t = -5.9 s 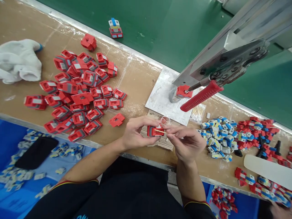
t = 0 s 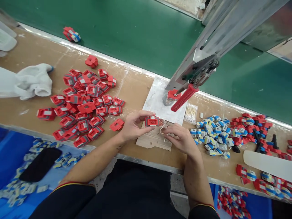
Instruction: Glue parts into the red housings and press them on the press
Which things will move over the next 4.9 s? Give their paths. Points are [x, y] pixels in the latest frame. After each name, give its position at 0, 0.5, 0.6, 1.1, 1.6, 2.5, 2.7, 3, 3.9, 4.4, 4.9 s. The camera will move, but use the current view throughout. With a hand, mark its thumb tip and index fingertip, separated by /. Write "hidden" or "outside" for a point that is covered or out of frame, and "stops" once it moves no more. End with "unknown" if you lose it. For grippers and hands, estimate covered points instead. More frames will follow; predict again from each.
red toy housing: [152, 122] [153, 127] [153, 127] [152, 128] [150, 126] [150, 127] [150, 127] [150, 128] [147, 120] [152, 120] [163, 137]
cotton swab: [165, 129] [162, 130] [163, 129] [160, 131] [163, 129] [161, 129] [160, 131] [159, 131] [171, 132] stops
blue and white toy insert: hidden hidden hidden hidden hidden hidden hidden hidden hidden [220, 137] [186, 148]
left hand: [155, 128]/[154, 117] [157, 132]/[157, 123] [157, 132]/[157, 123] [156, 131]/[157, 124] [156, 130]/[155, 123] [155, 128]/[156, 123] [155, 129]/[156, 124] [155, 129]/[156, 123] [150, 123]/[150, 114] [152, 125]/[154, 117] [165, 145]/[165, 130]
right hand: [164, 134]/[162, 135] [172, 128]/[173, 126] [170, 127]/[171, 126] [165, 128]/[164, 128] [168, 129]/[167, 126] [166, 131]/[164, 126] [166, 131]/[164, 129] [167, 133]/[164, 130] [210, 131]/[212, 124] [216, 139]/[217, 133] [186, 154]/[187, 142]

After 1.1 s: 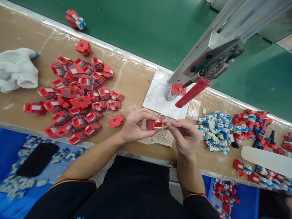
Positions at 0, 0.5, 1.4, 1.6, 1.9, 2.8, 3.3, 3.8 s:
red toy housing: [154, 125] [153, 123] [152, 124] [152, 124] [152, 125] [150, 117] [155, 117] [166, 134]
cotton swab: [162, 127] [165, 125] [163, 125] [162, 128] [162, 128] [173, 127] stops
blue and white toy insert: hidden hidden hidden hidden hidden hidden [225, 134] [192, 147]
left hand: [158, 128]/[160, 121] [158, 127]/[158, 120] [157, 125]/[159, 120] [157, 126]/[159, 120] [157, 126]/[159, 120] [152, 119]/[153, 110] [155, 121]/[158, 113] [169, 143]/[169, 127]
right hand: [169, 126]/[168, 125] [172, 126]/[171, 124] [170, 128]/[169, 124] [170, 129]/[169, 127] [171, 131]/[170, 129] [214, 127]/[216, 120] [220, 136]/[222, 130] [191, 153]/[192, 141]

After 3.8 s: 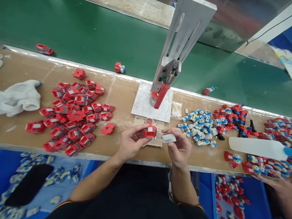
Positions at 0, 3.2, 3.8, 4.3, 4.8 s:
red toy housing: [150, 132] [129, 91] [133, 96] [134, 98] [134, 99]
red toy housing: [155, 95] [155, 95] [155, 95] [155, 95] [174, 103]
blue and white toy insert: [169, 138] [136, 97] [137, 96] [137, 99] hidden
red-handled press lever: [161, 96] [161, 96] [185, 85] outside outside
left hand: [152, 139]/[151, 126] [145, 100]/[137, 86] [138, 105]/[133, 94] [139, 106]/[135, 96] [140, 106]/[135, 98]
right hand: [169, 143]/[169, 133] [177, 125]/[181, 116] [181, 124]/[184, 66] [159, 104]/[164, 95] [175, 106]/[175, 104]

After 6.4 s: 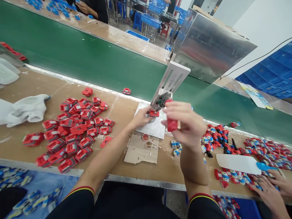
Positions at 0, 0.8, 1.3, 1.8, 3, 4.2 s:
red toy housing: [127, 91] [127, 91] [127, 91] [127, 91] [135, 133] [131, 134]
cotton swab: [155, 145] [155, 145] [155, 145] [155, 145] [153, 143] [144, 145]
red-handled press lever: [171, 116] [163, 123] [161, 122] [158, 116] stops
left hand: [152, 118]/[156, 112] [154, 117]/[157, 112] [154, 118]/[156, 113] [147, 115]/[151, 110] [141, 142]/[139, 133] [142, 146]/[142, 137]
right hand: [163, 120]/[161, 116] [161, 124]/[170, 125] [156, 130]/[165, 128] [166, 134]/[169, 137] [155, 142]/[152, 142] [146, 142]/[147, 142]

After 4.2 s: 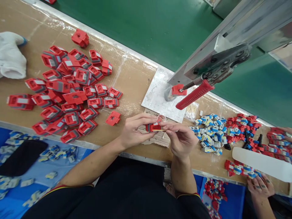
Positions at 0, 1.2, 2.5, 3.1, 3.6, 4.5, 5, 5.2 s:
red toy housing: [154, 127] [154, 128] [155, 131] [155, 129] [162, 128] [194, 157] [195, 158] [190, 158]
cotton swab: [160, 130] [166, 129] [160, 129] [173, 129] [170, 128] stops
blue and white toy insert: hidden hidden hidden hidden hidden [206, 159] [196, 153] [187, 154]
left hand: [158, 131]/[160, 122] [156, 128]/[159, 123] [158, 132]/[159, 125] [158, 130]/[158, 125] [152, 125]/[154, 119] [166, 142]/[165, 129] [171, 147]/[170, 133] [171, 148]/[172, 135]
right hand: [165, 130]/[167, 131] [176, 131]/[175, 132] [168, 130]/[168, 132] [183, 132]/[185, 135] [201, 134]/[200, 127] [206, 168]/[199, 150] [194, 162]/[194, 148] [182, 160]/[188, 147]

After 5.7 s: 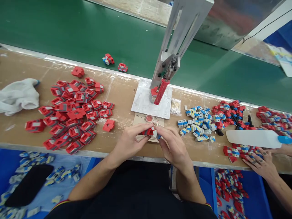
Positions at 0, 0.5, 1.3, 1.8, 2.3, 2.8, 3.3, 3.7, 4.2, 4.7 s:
red toy housing: [155, 92] [155, 92] [155, 92] [155, 92] [167, 90] [187, 79] [199, 78] stops
red toy housing: [147, 131] [148, 128] [114, 120] [78, 125] [102, 118] [100, 121] [138, 94] [153, 89] [156, 92] [158, 92]
red toy housing: [122, 68] [122, 68] [122, 68] [122, 68] [122, 68] [122, 68] [189, 52] [269, 33] [211, 104] hidden
blue and white toy insert: [157, 134] [153, 134] [114, 128] [86, 129] [109, 124] [107, 127] hidden hidden hidden hidden
red-handled press lever: [161, 92] [161, 92] [161, 92] outside outside stops
left hand: [148, 134]/[156, 125] [154, 140]/[155, 127] [117, 132]/[114, 114] [81, 132]/[86, 120] [105, 124]/[101, 115] [108, 132]/[102, 116] [145, 102]/[143, 88] [154, 96]/[158, 84] [157, 98]/[160, 88] [157, 98]/[161, 87]
right hand: [161, 138]/[153, 128] [155, 142]/[156, 132] [161, 126]/[163, 110] unknown

